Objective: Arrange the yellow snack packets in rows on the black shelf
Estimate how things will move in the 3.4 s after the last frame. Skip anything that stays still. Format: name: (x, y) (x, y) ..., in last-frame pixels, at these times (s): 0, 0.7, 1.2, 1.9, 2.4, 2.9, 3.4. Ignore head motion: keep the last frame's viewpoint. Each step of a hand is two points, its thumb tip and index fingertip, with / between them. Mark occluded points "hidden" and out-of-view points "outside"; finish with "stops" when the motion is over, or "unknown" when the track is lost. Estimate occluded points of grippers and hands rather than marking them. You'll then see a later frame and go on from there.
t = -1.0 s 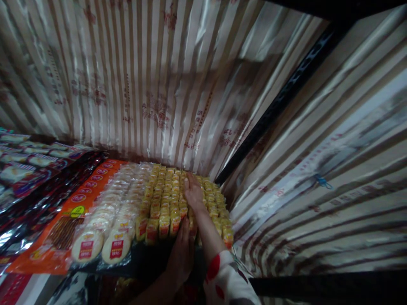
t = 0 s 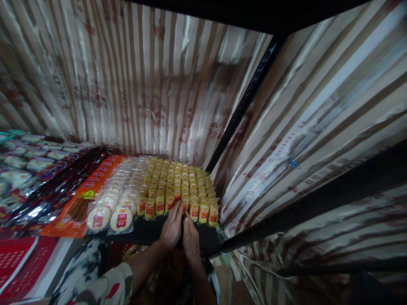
left hand: (181, 219)/(184, 205) (188, 223)/(191, 212) (182, 223)/(187, 209) (184, 223)/(188, 207) (182, 223)/(188, 207) (185, 221)/(187, 208) (184, 223)/(189, 210)
right hand: (186, 218)/(183, 212) (181, 189)/(183, 185) (184, 176)/(184, 174) (182, 167)/(183, 169) (194, 175)/(196, 171) (190, 217)/(194, 209) (192, 217)/(190, 209)

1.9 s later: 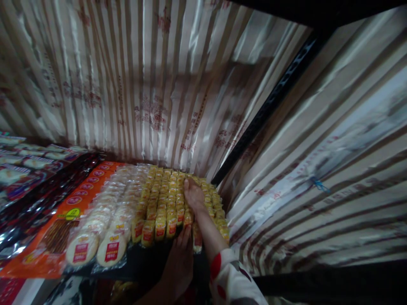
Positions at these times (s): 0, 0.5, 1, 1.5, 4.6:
left hand: (188, 250)/(193, 232) (186, 251)/(193, 230) (189, 250)/(192, 231) (189, 252)/(195, 235) (198, 258)/(205, 245)
right hand: (187, 181)/(187, 182) (202, 193)/(203, 187) (197, 246)/(200, 234) (200, 247)/(196, 234) (185, 213)/(192, 201)

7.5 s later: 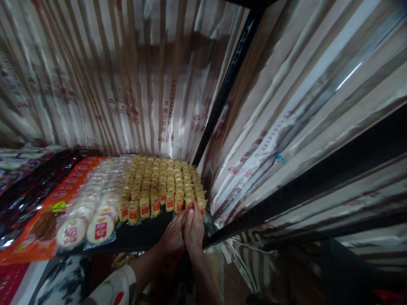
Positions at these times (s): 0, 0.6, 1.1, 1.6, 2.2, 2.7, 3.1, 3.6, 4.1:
right hand: (192, 211)/(192, 203) (186, 200)/(191, 191) (184, 187)/(191, 181) (181, 177)/(190, 170) (181, 176)/(190, 168) unknown

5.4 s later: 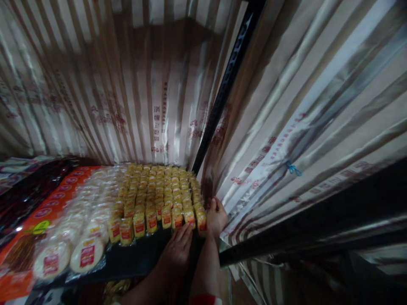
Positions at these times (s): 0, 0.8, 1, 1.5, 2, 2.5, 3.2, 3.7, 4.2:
left hand: (188, 246)/(195, 230) (191, 247)/(194, 231) (190, 246)/(193, 232) (188, 246)/(191, 232) (187, 244)/(191, 229) (190, 246)/(194, 230) (190, 244)/(194, 228) (186, 242)/(191, 225) (186, 229)/(194, 218)
right hand: (214, 200)/(212, 196) (203, 192)/(202, 187) (200, 191)/(200, 185) (197, 190)/(196, 184) (201, 192)/(199, 187) (216, 200)/(212, 195) (196, 223)/(203, 213) (195, 220)/(199, 210) (190, 221)/(199, 209)

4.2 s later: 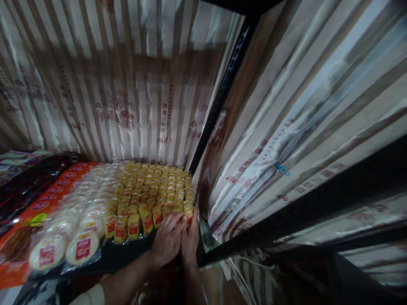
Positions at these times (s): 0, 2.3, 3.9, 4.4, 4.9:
right hand: (185, 219)/(195, 208) (173, 218)/(193, 206) (171, 218)/(197, 206) (174, 219)/(197, 206) (141, 242)/(139, 229)

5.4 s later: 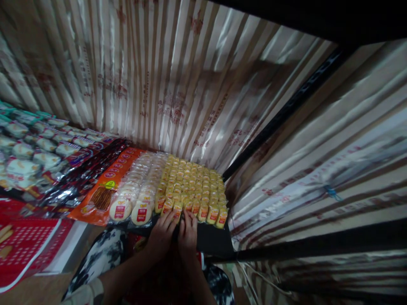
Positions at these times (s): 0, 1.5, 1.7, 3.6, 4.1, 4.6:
right hand: (185, 222)/(184, 211) (177, 176)/(185, 169) (181, 175)/(188, 169) (162, 275)/(157, 268) (150, 266)/(149, 254) unknown

